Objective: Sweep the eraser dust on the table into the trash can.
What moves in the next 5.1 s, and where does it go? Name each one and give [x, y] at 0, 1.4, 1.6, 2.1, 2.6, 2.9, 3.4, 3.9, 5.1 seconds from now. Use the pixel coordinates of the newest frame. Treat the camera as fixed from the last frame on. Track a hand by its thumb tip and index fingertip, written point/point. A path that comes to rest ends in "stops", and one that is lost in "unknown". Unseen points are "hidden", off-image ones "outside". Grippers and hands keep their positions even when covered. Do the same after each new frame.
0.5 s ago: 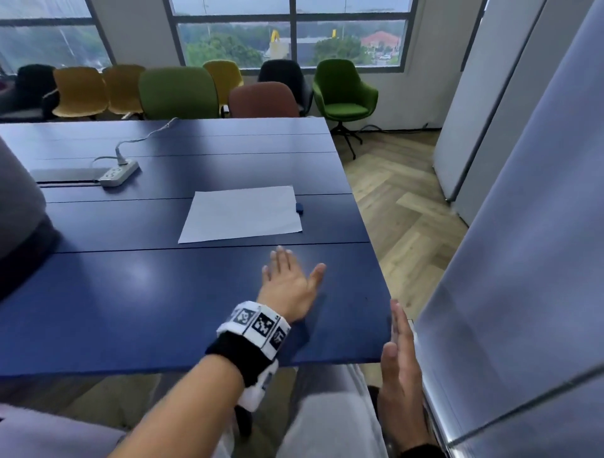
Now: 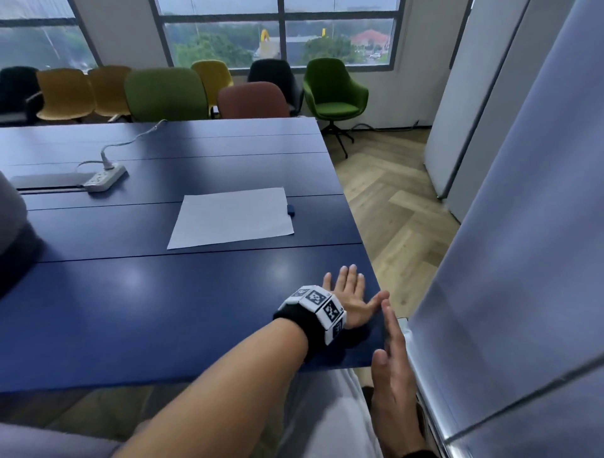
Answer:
brown trash can: hidden [396, 437] [397, 413] [425, 338] [423, 322] [418, 314] [412, 318] [410, 304] [401, 375]
left hand: [382, 295]/[355, 274] [328, 347]/[312, 283] [319, 354]/[314, 284] [337, 327]/[305, 276] [439, 332]/[374, 291] [381, 287]/[343, 260] [410, 296]/[375, 268] [481, 348]/[428, 309] [296, 348]/[291, 288]
right hand: [380, 352]/[384, 303] outside [415, 427]/[421, 435] [457, 335]/[464, 328] [460, 333]/[470, 336] [453, 329]/[468, 331] [441, 329]/[456, 331] [438, 333]/[454, 335] [428, 366]/[431, 362]

